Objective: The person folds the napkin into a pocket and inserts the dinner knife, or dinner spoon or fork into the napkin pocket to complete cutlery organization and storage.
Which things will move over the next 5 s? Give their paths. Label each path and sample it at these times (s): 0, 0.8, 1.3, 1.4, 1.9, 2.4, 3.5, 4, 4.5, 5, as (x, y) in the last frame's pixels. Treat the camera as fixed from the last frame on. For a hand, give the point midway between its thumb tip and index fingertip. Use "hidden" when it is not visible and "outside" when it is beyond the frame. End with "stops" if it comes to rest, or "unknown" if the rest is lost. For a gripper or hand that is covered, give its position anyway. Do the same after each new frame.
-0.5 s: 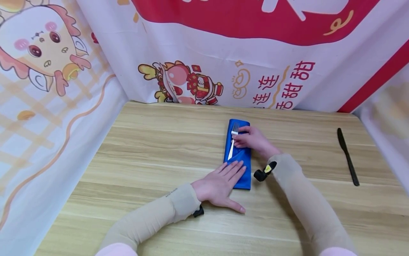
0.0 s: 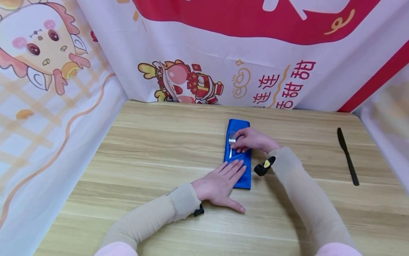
right hand: (229, 143) (233, 134) (243, 124) (247, 123) (267, 120) (287, 130) (318, 140) (334, 140) (351, 146) (353, 152)

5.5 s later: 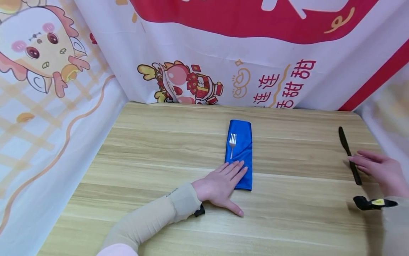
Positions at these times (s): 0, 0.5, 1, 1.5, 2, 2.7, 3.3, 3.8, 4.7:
black dinner knife: (349, 154) (348, 155) (346, 159) (345, 161) (348, 153) (326, 136) (297, 132) (279, 129) (257, 134)
right hand: (348, 154) (345, 155) (342, 157) (343, 161) (342, 158) (317, 143) (292, 139) (272, 138) (253, 138)

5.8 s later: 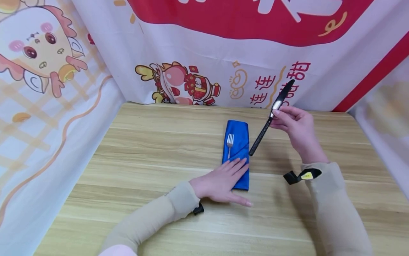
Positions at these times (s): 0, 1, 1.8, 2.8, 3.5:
black dinner knife: (270, 119) (252, 118) (242, 140) (240, 143) (240, 145)
right hand: (271, 110) (250, 111) (240, 133) (240, 128) (240, 131)

